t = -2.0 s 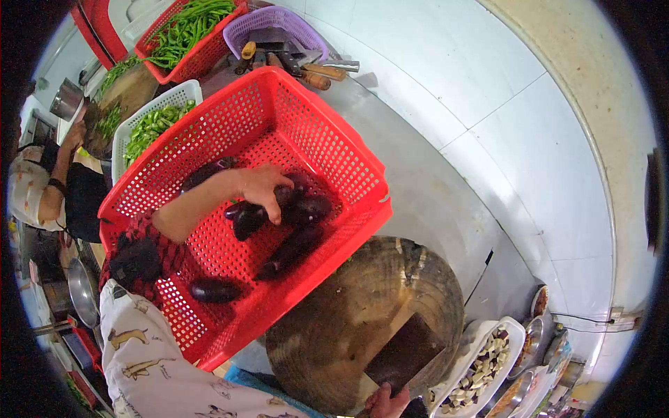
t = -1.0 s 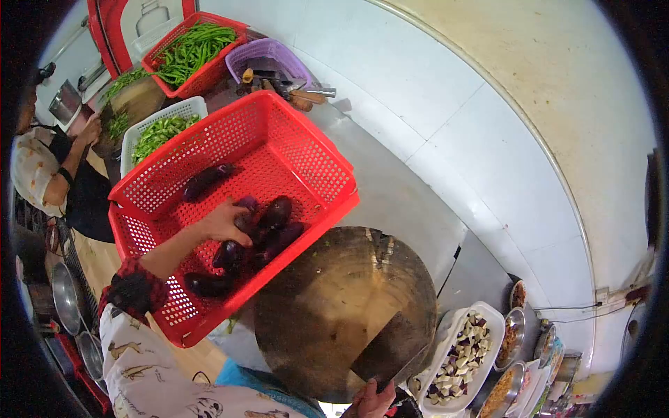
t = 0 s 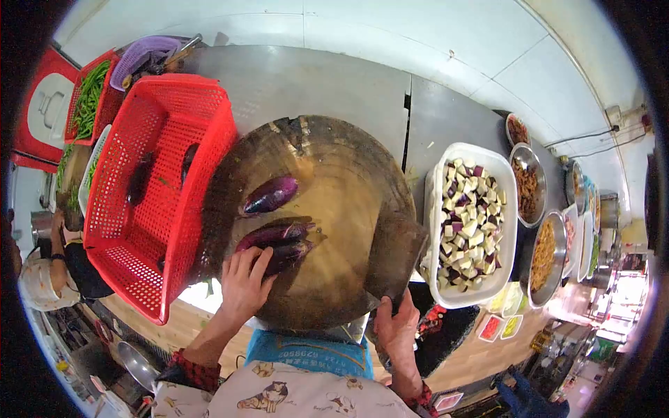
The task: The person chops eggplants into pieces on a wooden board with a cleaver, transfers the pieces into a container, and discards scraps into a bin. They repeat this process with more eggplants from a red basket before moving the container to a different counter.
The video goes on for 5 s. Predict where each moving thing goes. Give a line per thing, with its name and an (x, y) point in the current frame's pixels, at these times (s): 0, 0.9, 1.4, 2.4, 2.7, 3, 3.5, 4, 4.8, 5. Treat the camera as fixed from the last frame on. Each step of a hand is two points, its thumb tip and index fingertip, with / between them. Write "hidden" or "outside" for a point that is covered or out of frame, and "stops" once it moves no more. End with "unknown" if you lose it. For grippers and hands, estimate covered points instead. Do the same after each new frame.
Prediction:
cleaver: (395, 256) (370, 238) (346, 272) (329, 263) (364, 249) (328, 271) (332, 262) (319, 262) (363, 249) (359, 239)
dark purple eggplant: (284, 256) (328, 252) (333, 248) (328, 256) (323, 258) (324, 257) (324, 256) (325, 253) (345, 243) (347, 243)
left hand: (271, 280)/(268, 251) (326, 271)/(311, 257) (334, 260)/(322, 264) (315, 277)/(321, 266) (318, 275)/(325, 265) (316, 276)/(321, 265) (313, 275)/(319, 265) (311, 274)/(316, 262) (347, 264)/(356, 254) (345, 265)/(354, 255)
right hand: (384, 300)/(388, 290) (366, 285)/(377, 282) (347, 322)/(359, 322) (354, 316)/(359, 311) (364, 291)/(376, 286) (347, 313)/(352, 310) (340, 306)/(352, 304) (332, 303)/(343, 302) (391, 291)/(394, 288) (390, 280)/(393, 276)

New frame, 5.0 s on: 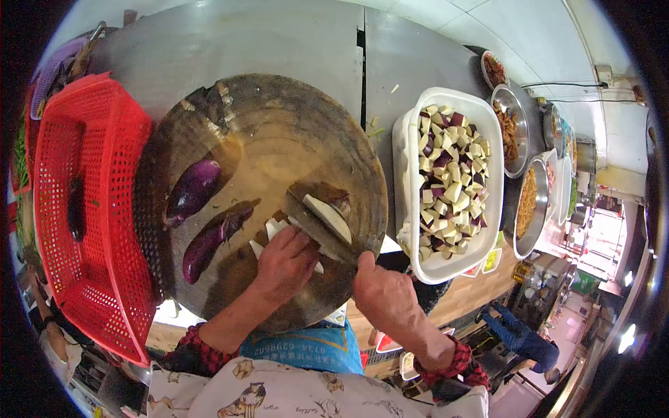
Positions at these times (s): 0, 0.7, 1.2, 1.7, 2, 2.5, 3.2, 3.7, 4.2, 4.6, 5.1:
cleaver: (319, 230) (321, 246) (369, 258) (377, 253) (423, 269) (348, 264) (304, 265) (299, 265) (280, 276) (295, 253) (275, 270)
dark purple eggplant: (305, 232) (314, 232) (315, 250) (308, 258) (325, 249) (292, 260) (273, 270) (268, 270) (271, 265) (265, 266) (277, 259)
left hand: (309, 259)/(316, 247) (306, 258)/(313, 246) (301, 246)/(327, 219) (297, 259)/(319, 242) (324, 254)/(342, 225) (304, 287)/(284, 239) (285, 301)/(254, 258) (277, 295)/(265, 261) (255, 277)/(255, 261) stops
right hand: (365, 276)/(368, 272) (352, 286)/(368, 282) (376, 310)/(383, 299) (373, 309)/(370, 307) (412, 311)/(408, 312) (358, 320)/(369, 317) (323, 315)/(331, 309) (319, 320)/(328, 315) (304, 339)/(314, 335) (302, 312)/(316, 307) (291, 320)/(305, 315)

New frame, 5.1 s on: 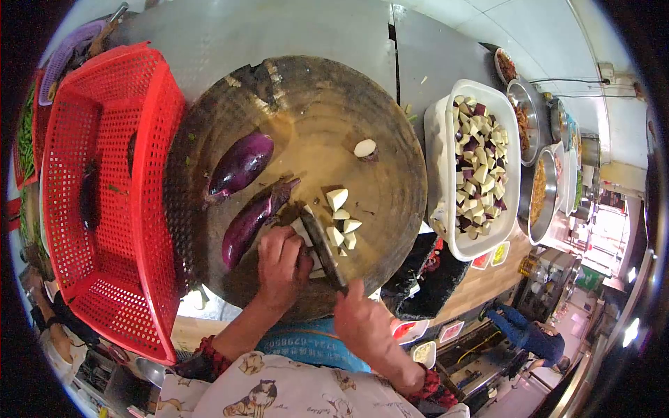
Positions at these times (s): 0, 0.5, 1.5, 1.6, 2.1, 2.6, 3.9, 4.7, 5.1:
cleaver: (322, 249) (315, 265) (322, 250) (317, 264) (340, 250) (392, 247) (509, 207) (427, 214) (398, 198)
dark purple eggplant: (326, 236) (325, 239) (332, 229) (324, 228) (336, 204) (348, 220) (512, 189) hidden hidden
left hand: (300, 254)/(302, 241) (289, 255)/(290, 240) (274, 260)/(274, 250) (260, 266)/(259, 260) (284, 268)/(285, 255) (295, 244)/(331, 229) (521, 211)/(526, 182) (343, 208)/(351, 188) (331, 220)/(328, 193)
right hand: (340, 300)/(354, 293) (330, 320)/(343, 315) (329, 303)/(344, 299) (338, 319)/(354, 315) (369, 296)/(379, 287) (394, 283)/(389, 287) (489, 251)/(486, 250) (430, 254)/(426, 248) (415, 241)/(410, 239)

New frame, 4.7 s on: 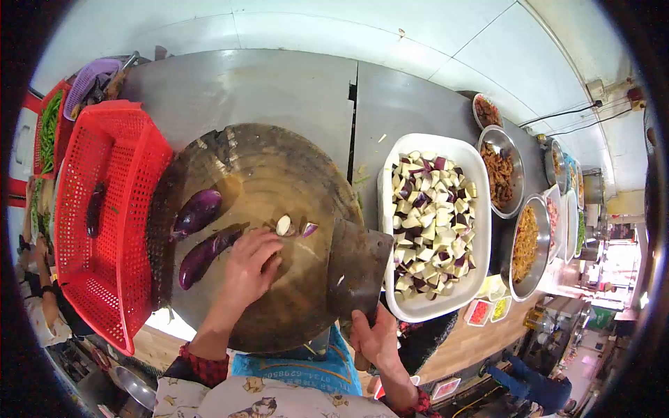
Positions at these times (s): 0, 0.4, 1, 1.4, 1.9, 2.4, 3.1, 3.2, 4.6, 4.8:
cleaver: (358, 272) (328, 255) (315, 313) (477, 296) (490, 324) (523, 356) (287, 288) (283, 286) (250, 266) (257, 275)
long purple eggplant: (206, 256) (206, 256) (206, 256) (206, 256) (206, 256) (206, 256) (249, 283) (256, 282) (247, 274) (241, 279)
eggplant stem end: (285, 226) (285, 226) hidden hidden hidden (392, 349) hidden hidden hidden hidden
left hand: (274, 259)/(277, 241) (266, 268)/(260, 244) (300, 286)/(292, 277) (470, 257)/(481, 240) (286, 247)/(295, 229) (387, 348)/(400, 330) (237, 306)/(232, 283) (243, 306)/(238, 284) (243, 285)/(235, 286) (233, 296)/(233, 287)
right hand: (356, 311)/(356, 305) (340, 297)/(339, 294) (311, 353)/(310, 343) (449, 340)/(458, 329) (464, 350)/(466, 344) (495, 377)/(497, 375) (303, 343)/(310, 338) (297, 340)/(305, 339) (262, 312)/(274, 310) (262, 329)/(274, 330)

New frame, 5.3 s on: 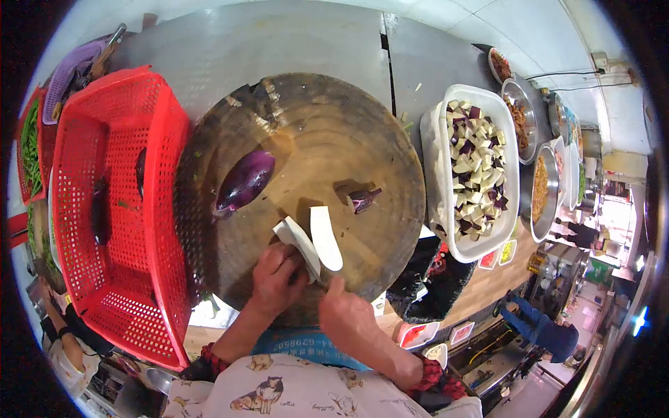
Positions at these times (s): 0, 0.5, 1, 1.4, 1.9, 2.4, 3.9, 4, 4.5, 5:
cleaver: (300, 254) (334, 250) (368, 235) (405, 241) (345, 260) (330, 265) (310, 302) (316, 290) (372, 269) (471, 289)
long purple eggplant: (304, 246) (307, 234) (314, 245) (331, 250) (330, 261) (331, 255) (332, 241) (333, 241) (334, 227) (334, 227)
left hand: (303, 269)/(302, 258) (318, 265)/(326, 249) (292, 265)/(308, 245) (332, 267)/(343, 229) (322, 284)/(319, 267) (322, 280)/(322, 269) (218, 254)/(214, 246) (226, 248)/(221, 240) (328, 260)/(333, 253) (385, 209)/(392, 185)
right hand: (322, 299)/(335, 295) (352, 300)/(367, 297) (381, 292)/(393, 286) (408, 295)/(417, 284) (379, 307)/(388, 302) (368, 309)/(376, 303) (356, 332)/(366, 322) (353, 318)/(365, 309) (391, 315)/(389, 302) (451, 323)/(453, 316)

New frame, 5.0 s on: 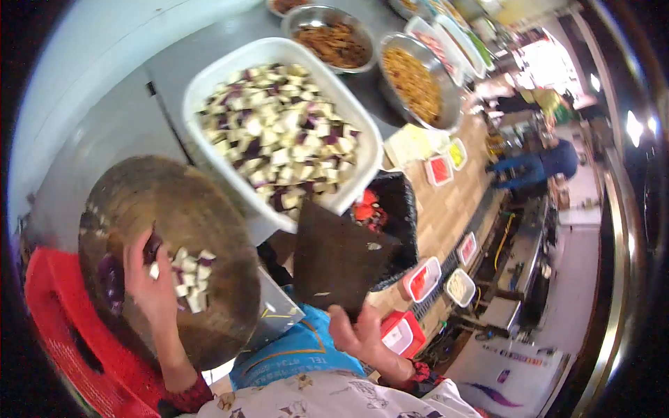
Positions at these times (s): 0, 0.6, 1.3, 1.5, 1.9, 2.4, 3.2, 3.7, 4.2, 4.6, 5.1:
cleaver: (340, 257) (383, 254) (198, 264) (198, 266) (323, 146) (393, 141) (204, 231) (194, 258) (184, 288) (170, 264) (184, 315)
long purple eggplant: (188, 277) (188, 277) (188, 273) (180, 275) (264, 134) hidden hidden hidden hidden hidden hidden
plump purple eggplant: (112, 280) (112, 280) (112, 280) (112, 280) (112, 280) (112, 280) (122, 278) (152, 280) (176, 295) (173, 309) (173, 306)
left hand: (159, 252)/(148, 231) (166, 290)/(148, 273) (200, 270)/(170, 256) (190, 263)/(173, 252) (304, 131)/(299, 102) (301, 156)/(306, 126) (128, 303)/(111, 293) (141, 281)/(123, 268) (160, 300)/(149, 297) (170, 312)/(158, 319) (165, 311)/(164, 321)
right hand: (332, 309)/(335, 298) (381, 297)/(380, 302) (217, 304)/(221, 300) (221, 304)/(221, 290) (330, 215)/(339, 204) (384, 188)/(385, 181) (228, 283)/(229, 270) (220, 307)/(223, 293) (220, 325)/(225, 318) (199, 308)/(208, 298) (217, 351)/(222, 342)

